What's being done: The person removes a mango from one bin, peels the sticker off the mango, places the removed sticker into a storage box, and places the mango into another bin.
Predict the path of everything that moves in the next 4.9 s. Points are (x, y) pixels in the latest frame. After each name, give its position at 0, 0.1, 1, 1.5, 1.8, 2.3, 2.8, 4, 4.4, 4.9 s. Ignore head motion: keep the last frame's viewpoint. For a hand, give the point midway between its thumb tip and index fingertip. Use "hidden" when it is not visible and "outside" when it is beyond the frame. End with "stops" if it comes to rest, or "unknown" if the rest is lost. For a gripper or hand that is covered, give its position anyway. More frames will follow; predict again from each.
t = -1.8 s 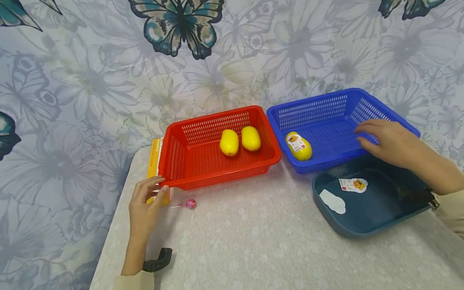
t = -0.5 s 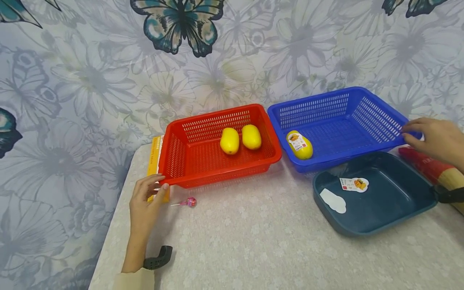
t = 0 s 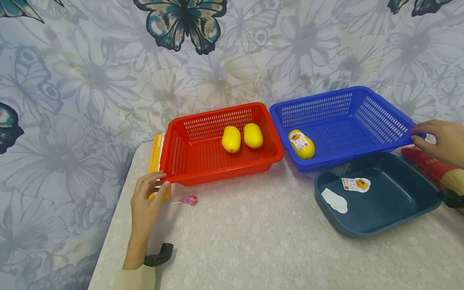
left hand: (161, 179) (161, 179) (164, 179) (196, 167) (223, 156) (256, 141) (284, 127) (305, 130) (300, 139) (299, 141)

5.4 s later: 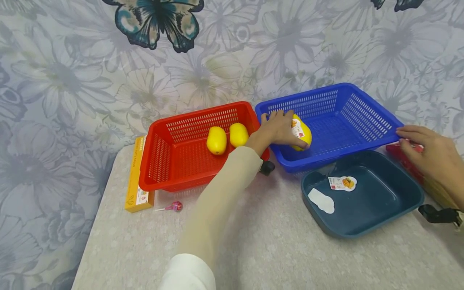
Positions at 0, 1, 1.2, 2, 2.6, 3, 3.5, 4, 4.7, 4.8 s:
yellow mango: (299, 133) (292, 142) (287, 146) (253, 178) (243, 198) (242, 208) (235, 217) (233, 220) (234, 224) (234, 225)
white printed fruit sticker: (297, 129) (284, 140) (279, 145) (244, 179) (236, 200) (234, 210) (228, 217) (227, 219) stops
left hand: (294, 128) (285, 136) (280, 140) (249, 173) (241, 192) (238, 202) (232, 211) (229, 214) (230, 219) (231, 219)

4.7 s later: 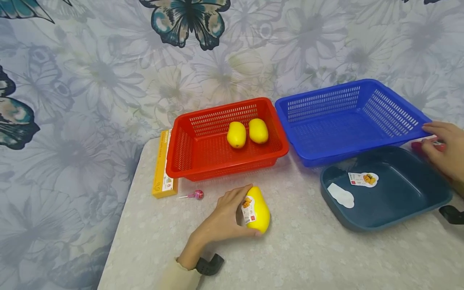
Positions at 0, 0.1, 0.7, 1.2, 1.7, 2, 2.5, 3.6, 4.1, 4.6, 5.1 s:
white printed fruit sticker: (249, 209) (249, 210) (252, 210) (257, 208) (259, 208) (258, 208) (258, 208) (258, 208) (258, 208) (258, 208) (253, 210)
right hand: (418, 132) (419, 133) (395, 136) (358, 151) (316, 164) (298, 169) (277, 184) (256, 198) (257, 197) (258, 198) (254, 203)

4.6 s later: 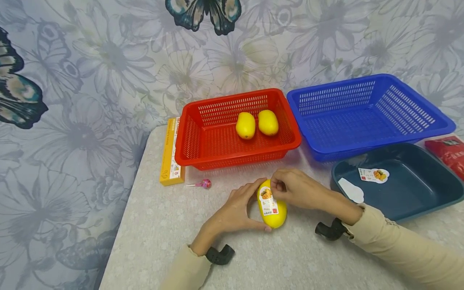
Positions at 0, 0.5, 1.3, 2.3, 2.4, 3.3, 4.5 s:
white printed fruit sticker: (268, 201) (264, 202) (278, 186) (358, 160) (364, 160) (407, 165) (387, 204)
right hand: (270, 190) (266, 195) (284, 176) (362, 156) (368, 156) (405, 173) (355, 153)

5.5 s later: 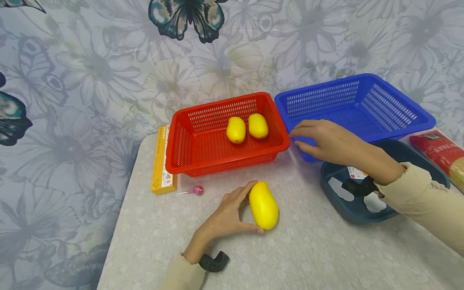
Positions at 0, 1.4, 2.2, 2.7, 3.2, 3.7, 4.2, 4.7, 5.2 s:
yellow mango: (263, 205) (261, 201) (219, 143) (210, 121) (208, 104) (214, 113) (215, 127) (215, 133) (217, 133)
left hand: (254, 205) (250, 201) (208, 145) (202, 121) (199, 104) (208, 113) (208, 125) (210, 132) (211, 132)
right hand: (287, 143) (275, 150) stops

